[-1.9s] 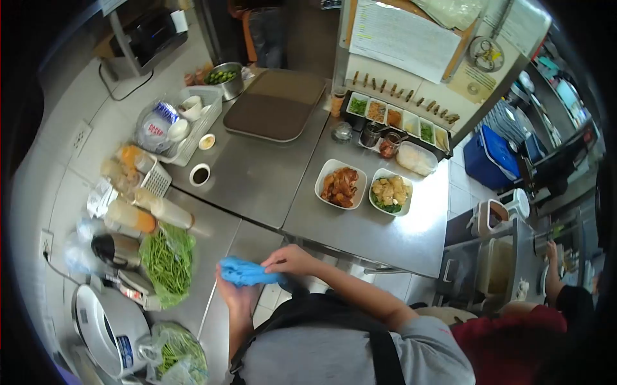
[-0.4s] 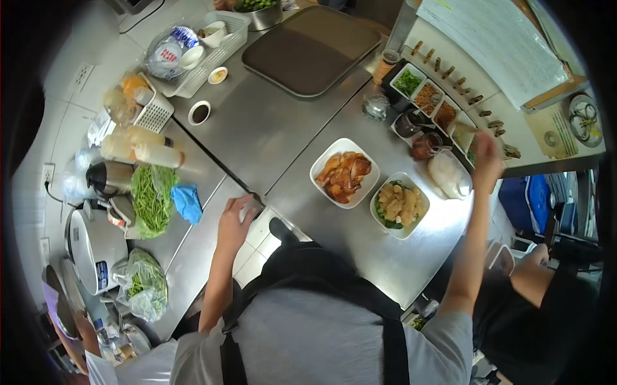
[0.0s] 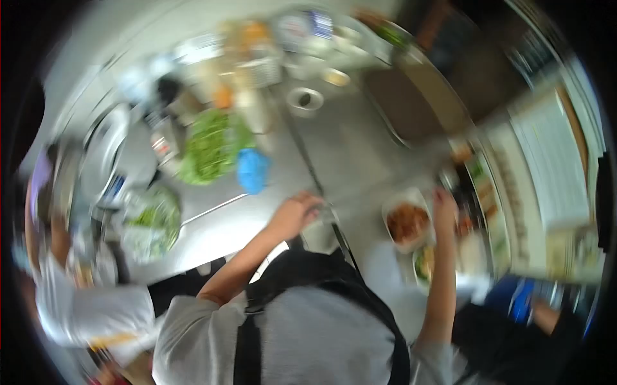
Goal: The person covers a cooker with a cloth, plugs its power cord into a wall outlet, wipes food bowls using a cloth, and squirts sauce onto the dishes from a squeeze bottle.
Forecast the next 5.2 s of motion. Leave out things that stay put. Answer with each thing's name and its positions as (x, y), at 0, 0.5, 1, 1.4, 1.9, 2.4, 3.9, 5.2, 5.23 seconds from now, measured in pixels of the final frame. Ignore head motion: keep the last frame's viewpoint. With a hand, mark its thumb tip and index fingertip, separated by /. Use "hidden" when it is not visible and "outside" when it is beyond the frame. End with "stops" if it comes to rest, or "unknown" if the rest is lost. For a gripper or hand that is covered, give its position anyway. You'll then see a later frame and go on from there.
left hand: (316, 214)/(320, 203) (246, 218)/(242, 218) (244, 267)/(244, 268) (282, 288)/(279, 286) (284, 330)/(283, 327) (262, 364)/(269, 359) outside outside outside
right hand: (434, 196)/(436, 191) (259, 191)/(253, 176) (238, 222)/(238, 217) (249, 287)/(252, 287) (264, 299)/(266, 292) (243, 346)/(244, 336) (161, 370)/(163, 367) outside outside

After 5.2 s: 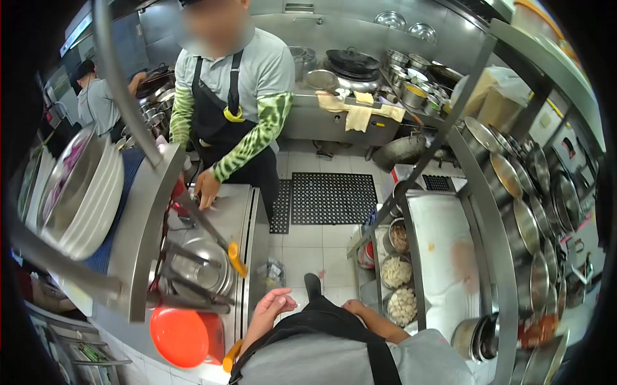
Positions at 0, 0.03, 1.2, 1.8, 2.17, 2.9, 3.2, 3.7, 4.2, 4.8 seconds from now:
left hand: (282, 298)/(290, 291) (283, 289)/(290, 283) (293, 226)/(293, 221) (293, 265)/(289, 260) (291, 311)/(288, 305) outside outside outside outside outside
right hand: (337, 308)/(344, 309) (337, 304)/(344, 304) (318, 239)/(321, 242) (318, 258)/(326, 257) (311, 272)/(315, 270) (287, 377)/(287, 373) outside outside (194, 381)/(197, 378) (150, 369)/(154, 368)

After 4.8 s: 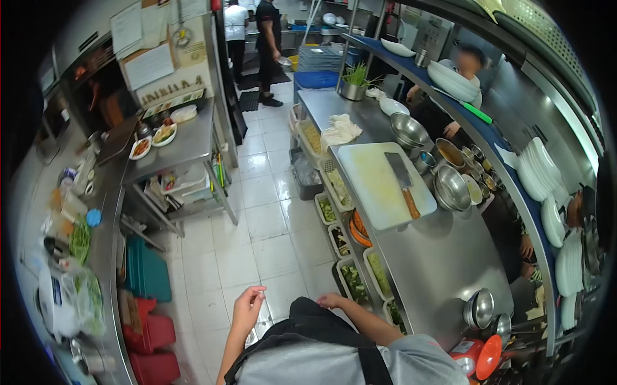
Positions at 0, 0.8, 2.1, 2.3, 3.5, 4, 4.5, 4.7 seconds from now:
left hand: (262, 295)/(264, 290) (256, 190)/(258, 188) (255, 82)/(257, 82) (253, 91)/(255, 91) (265, 93)/(265, 96) (279, 90)/(279, 93) (299, 83)/(297, 86) (303, 81)/(301, 83)
right hand: (316, 300)/(317, 302) (296, 214)/(297, 218) (271, 131)/(271, 134) (265, 115)/(264, 118) (306, 90)/(307, 93) (311, 85)/(312, 88) (326, 101)/(325, 103) (321, 93)/(321, 96)

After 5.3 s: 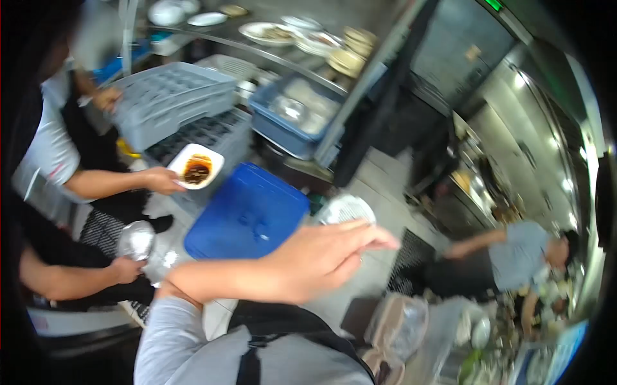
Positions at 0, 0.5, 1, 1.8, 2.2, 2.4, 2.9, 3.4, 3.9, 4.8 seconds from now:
left hand: (346, 256)/(374, 247) outside unknown
right hand: (308, 319)/(306, 321) (307, 354)/(305, 352) outside outside outside outside outside outside outside outside

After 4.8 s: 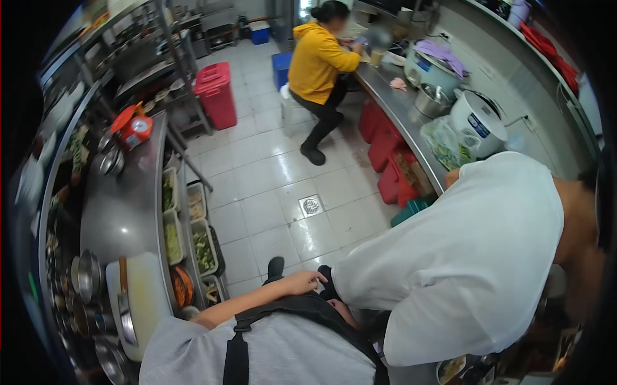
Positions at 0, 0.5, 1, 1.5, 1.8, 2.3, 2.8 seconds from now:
left hand: (313, 283)/(323, 279) (295, 207)/(303, 207) (292, 191)/(299, 191) (328, 177)/(332, 177) (378, 179)/(382, 181) (424, 199)/(427, 205) (474, 213)/(474, 221)
right hand: (330, 307)/(332, 310) (326, 261)/(329, 266) (331, 231)/(330, 233) (359, 223)/(358, 229) (391, 227)/(387, 231) (372, 260)/(365, 265) (429, 240)/(426, 242)

